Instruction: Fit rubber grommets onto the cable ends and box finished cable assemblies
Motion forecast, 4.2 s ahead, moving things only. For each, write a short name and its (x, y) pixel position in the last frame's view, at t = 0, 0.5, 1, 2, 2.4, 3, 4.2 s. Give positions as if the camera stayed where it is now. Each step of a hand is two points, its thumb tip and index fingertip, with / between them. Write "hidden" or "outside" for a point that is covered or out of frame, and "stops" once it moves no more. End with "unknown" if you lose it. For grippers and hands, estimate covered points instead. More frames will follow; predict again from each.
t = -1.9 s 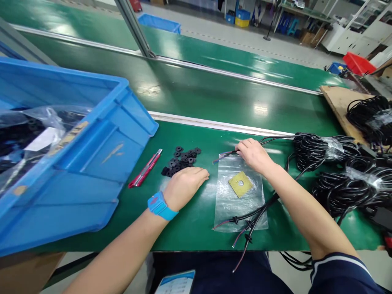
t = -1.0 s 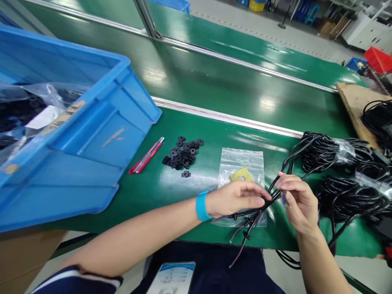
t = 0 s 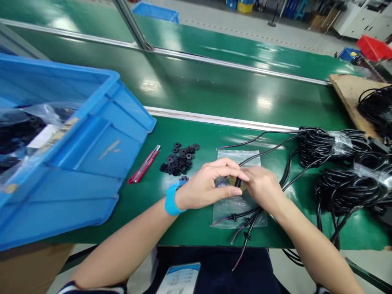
black cable with stripped end: (247, 185) (252, 183) (249, 183) (257, 173) (260, 173) (263, 177) (271, 176)
black rubber grommet: (238, 183) (212, 180) (213, 179) (231, 172) (233, 175) (237, 176) (257, 182)
left hand: (245, 192)/(251, 180) (214, 184)/(218, 175) (213, 181)/(216, 174) (231, 172)/(233, 166) (232, 176)/(234, 170) (239, 181)/(238, 171) (258, 189)/(263, 162)
right hand: (243, 172)/(233, 164) (263, 187)/(253, 175) (260, 189)/(250, 186) (268, 183)/(263, 175) (269, 183)/(265, 176) (268, 186)/(265, 180) (261, 185)/(258, 181)

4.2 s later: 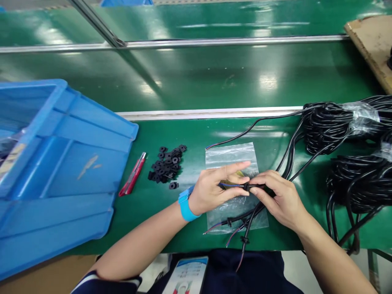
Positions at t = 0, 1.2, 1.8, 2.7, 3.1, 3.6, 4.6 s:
black cable with stripped end: (252, 187) (268, 230) (262, 235) (262, 235) (262, 235) hidden hidden
black cable with stripped end: (225, 141) (225, 141) (224, 139) (248, 180) (245, 183) (244, 181) (258, 185)
black rubber grommet: (246, 187) (276, 216) (277, 216) hidden hidden hidden hidden
black rubber grommet: hidden hidden (181, 144) (195, 158) (203, 167) (210, 172) (250, 184)
left hand: (248, 195)/(251, 162) (135, 171)/(134, 155) (184, 147)/(181, 145) (196, 170)/(203, 163) (202, 173)/(207, 161) (205, 176)/(216, 167) (257, 195)/(255, 178)
right hand: (252, 189)/(249, 185) (284, 217)/(271, 214) (227, 142)/(226, 141) (260, 183)/(252, 178) (257, 187)/(248, 184) (258, 185)/(246, 180) (264, 185)/(257, 185)

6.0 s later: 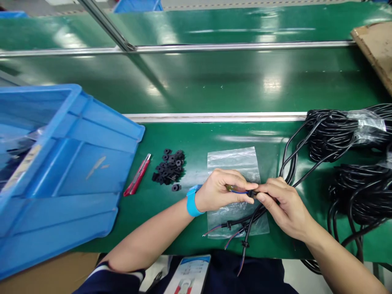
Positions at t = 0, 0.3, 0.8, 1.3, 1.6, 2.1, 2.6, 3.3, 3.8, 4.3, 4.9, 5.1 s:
black cable with stripped end: (256, 194) (257, 193) (256, 190) (258, 191) (258, 198) (286, 223) (277, 224) hidden hidden hidden hidden hidden
bunch of black cables with grommets: (249, 224) (249, 224) (249, 224) (249, 224) (249, 224) (252, 219) (265, 219) (243, 165) (230, 132) stops
bunch of black cables: (310, 266) (310, 266) (310, 266) (310, 266) (310, 266) (310, 266) (310, 266) (310, 266) (327, 278) (262, 265) (230, 230) (227, 234)
black rubber grommet: (251, 194) (254, 193) (253, 190) (253, 190) (253, 198) (286, 218) hidden hidden hidden hidden hidden hidden
left hand: (255, 205)/(259, 188) (259, 204)/(264, 187) (257, 200)/(260, 183) (256, 201)/(259, 182) (253, 208)/(257, 189) (264, 234)/(261, 215) (287, 209)/(303, 167) unknown
right hand: (258, 195)/(253, 198) (257, 193)/(257, 202) (258, 191)/(252, 192) (257, 193)/(251, 190) (260, 198)/(250, 193) (296, 228)/(279, 217) (356, 252)/(345, 237) outside/(387, 273) (324, 275)/(324, 260) outside/(306, 288) (286, 230)/(281, 222) (278, 236)/(273, 225)

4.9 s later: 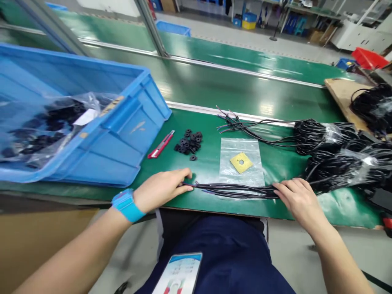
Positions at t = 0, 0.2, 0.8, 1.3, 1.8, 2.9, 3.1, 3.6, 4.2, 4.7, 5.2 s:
black cable with stripped end: hidden hidden (225, 170) (246, 163) (247, 162) (244, 170) (246, 175) (243, 187) (253, 193) (253, 186) (242, 180)
black rubber grommet: (194, 158) (194, 158) (193, 158) (194, 161) (201, 159) (220, 171) (226, 176) (236, 192) (249, 201) (249, 192) (239, 184)
left hand: (194, 187)/(190, 182) (178, 182)/(176, 171) (184, 152)/(186, 149) (193, 156)/(194, 158) (195, 156)/(201, 159) (221, 169)/(219, 159) (229, 180)/(227, 169) (240, 199)/(240, 188) (250, 204)/(252, 199) (253, 200)/(259, 177) (240, 190)/(239, 179)
right hand: (278, 189)/(275, 185) (273, 191)/(269, 186) (242, 178)/(230, 170) (261, 173)/(254, 168) (263, 174)/(254, 168) (257, 185)/(254, 170) (259, 190)/(257, 177) (253, 195)/(247, 189) (252, 203)/(255, 212) (253, 193)/(256, 205) (244, 187)/(241, 188)

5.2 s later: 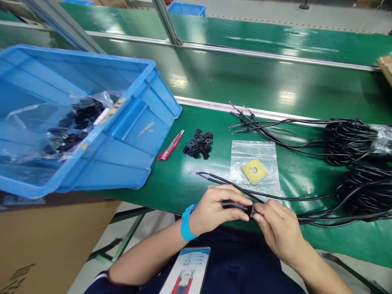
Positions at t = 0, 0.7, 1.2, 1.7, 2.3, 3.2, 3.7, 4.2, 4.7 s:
black cable with stripped end: (255, 211) (260, 143) (247, 122) stops
black cable with stripped end: hidden hidden hidden (210, 191) (264, 182) (253, 177) (252, 198) (247, 202) (234, 215)
black rubber grommet: (251, 211) (258, 143) (246, 118) (246, 118) (246, 118) (246, 118) hidden hidden hidden
black rubber grommet: hidden hidden (207, 149) (171, 161) (199, 178) (226, 198) (211, 180) (207, 195) (221, 212)
clear plastic zip bag: (255, 174) (255, 174) (255, 174) (255, 174) (255, 174) (241, 174) stops
yellow square sponge with hole: (254, 171) (254, 171) (254, 171) (254, 171) (254, 171) (243, 168) stops
left hand: (252, 222)/(252, 204) (213, 176)/(216, 160) (206, 157)/(211, 156) (176, 164)/(176, 153) (199, 183)/(201, 175) (225, 200)/(232, 196) (208, 185)/(212, 176) (204, 201)/(210, 189) (222, 221)/(226, 207)
right hand: (257, 214)/(253, 212) (266, 160)/(259, 146) (272, 194)/(270, 190) (216, 197)/(209, 182) (275, 193)/(269, 185) (262, 185)/(257, 179) (262, 205)/(255, 199) (258, 210)/(249, 203) (249, 223)/(239, 218)

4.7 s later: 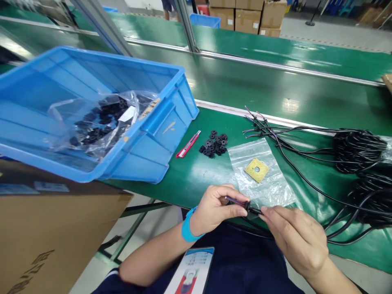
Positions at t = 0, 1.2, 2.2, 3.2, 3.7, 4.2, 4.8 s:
bunch of black cables: (257, 230) (257, 230) (257, 230) (243, 206) (258, 232) stops
black cable with stripped end: (255, 211) (254, 214) (271, 136) (268, 128) stops
black cable with stripped end: hidden hidden hidden (225, 199) (267, 177) (265, 175) (268, 183)
black rubber grommet: (247, 207) (252, 214) (270, 135) hidden hidden hidden hidden
black rubber grommet: hidden hidden hidden hidden (224, 150) (222, 165) (228, 170)
left hand: (250, 214)/(249, 203) (253, 224)/(255, 211) (220, 192)/(223, 167) (211, 206)/(220, 203) (225, 153)/(224, 148) (223, 169)/(223, 171) (228, 174)/(231, 166)
right hand: (270, 219)/(264, 212) (253, 214)/(253, 225) (274, 153)/(267, 138) (232, 208)/(227, 195) (279, 184)/(273, 179) (274, 184)/(270, 178) (277, 193)/(272, 185)

